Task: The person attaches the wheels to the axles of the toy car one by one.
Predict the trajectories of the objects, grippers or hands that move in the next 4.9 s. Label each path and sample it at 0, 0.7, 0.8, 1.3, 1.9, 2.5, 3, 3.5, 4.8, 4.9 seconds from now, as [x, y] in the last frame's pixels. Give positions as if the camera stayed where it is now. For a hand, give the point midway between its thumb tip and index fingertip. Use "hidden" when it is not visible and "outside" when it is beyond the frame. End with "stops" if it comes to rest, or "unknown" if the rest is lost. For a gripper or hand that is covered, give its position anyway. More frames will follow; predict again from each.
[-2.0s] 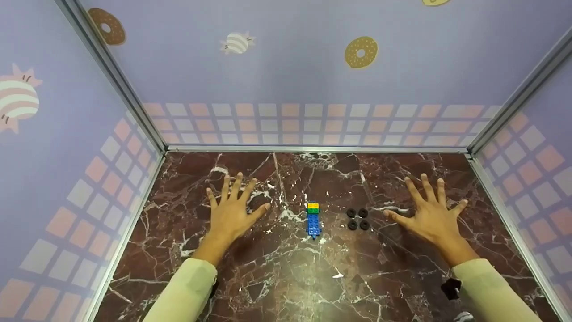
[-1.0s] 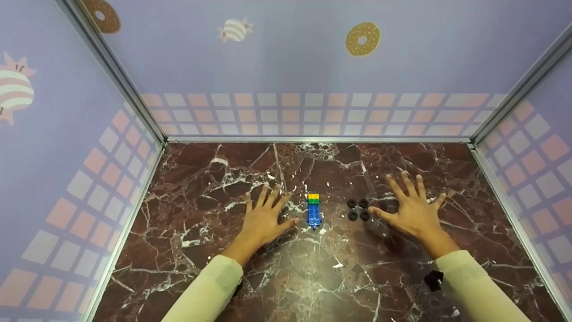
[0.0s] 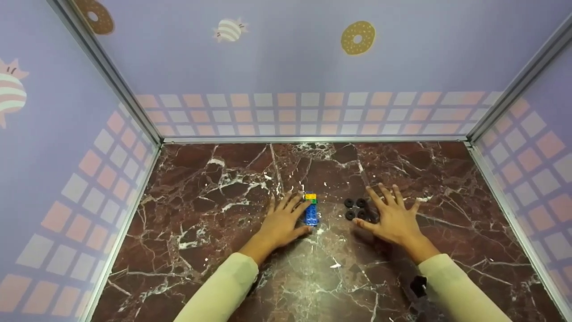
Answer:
blue toy car body with yellow and green bricks: [311, 211] [311, 211] [311, 211] [311, 211] [311, 211] [313, 212] [313, 201] stops
left hand: [308, 210] [313, 209] [314, 208] [314, 211] [317, 212] [316, 212] [315, 204] [311, 191] stops

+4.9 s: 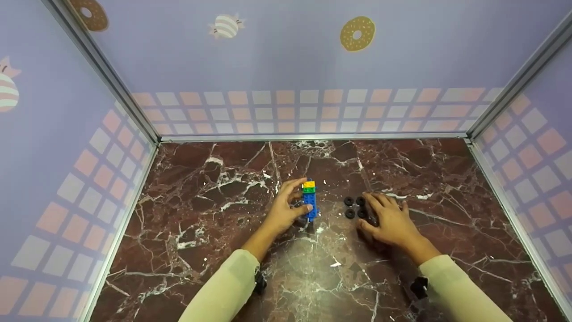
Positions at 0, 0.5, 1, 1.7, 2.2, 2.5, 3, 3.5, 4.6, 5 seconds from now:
right hand: [358, 203] [357, 204] [353, 205] [348, 208] [348, 209] [346, 209] [345, 209] [345, 209] [348, 205] [344, 203]

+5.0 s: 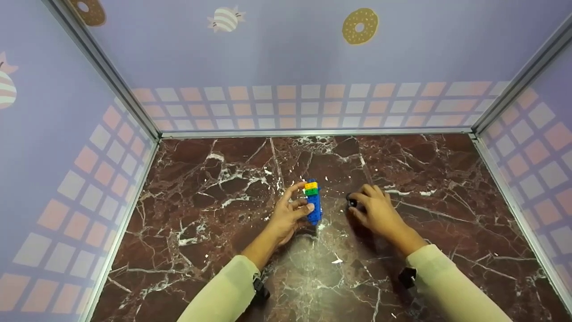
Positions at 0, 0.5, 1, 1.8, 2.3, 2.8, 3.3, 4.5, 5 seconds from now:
small black toy wheel: [353, 203] [351, 202] [349, 198] [341, 195] [334, 193] [330, 192] stops
right hand: [345, 200] [344, 198] [342, 195] [334, 193] [327, 190] stops

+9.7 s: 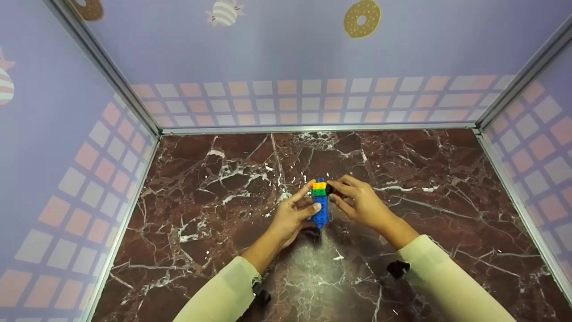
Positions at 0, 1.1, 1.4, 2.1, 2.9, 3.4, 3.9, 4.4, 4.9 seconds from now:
small black toy wheel: hidden hidden hidden [367, 207] [367, 208] [367, 207] [363, 204] [356, 204] [348, 205]
right hand: [326, 186] [333, 185] [343, 190] [362, 201] [362, 204] [362, 204] [359, 202] [352, 202] [344, 203]

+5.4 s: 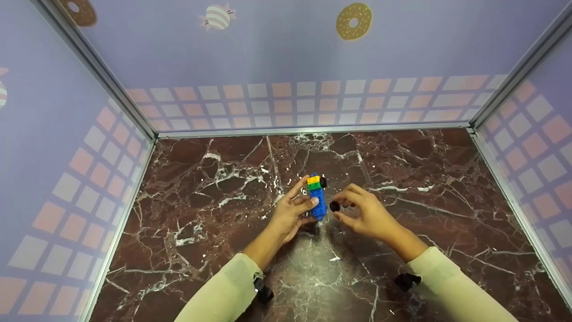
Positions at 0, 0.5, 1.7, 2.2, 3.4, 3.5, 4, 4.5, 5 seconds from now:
right hand: [331, 205] [326, 205] [323, 205] [323, 205] [322, 205] [323, 205] [323, 206] [322, 208] [325, 195]

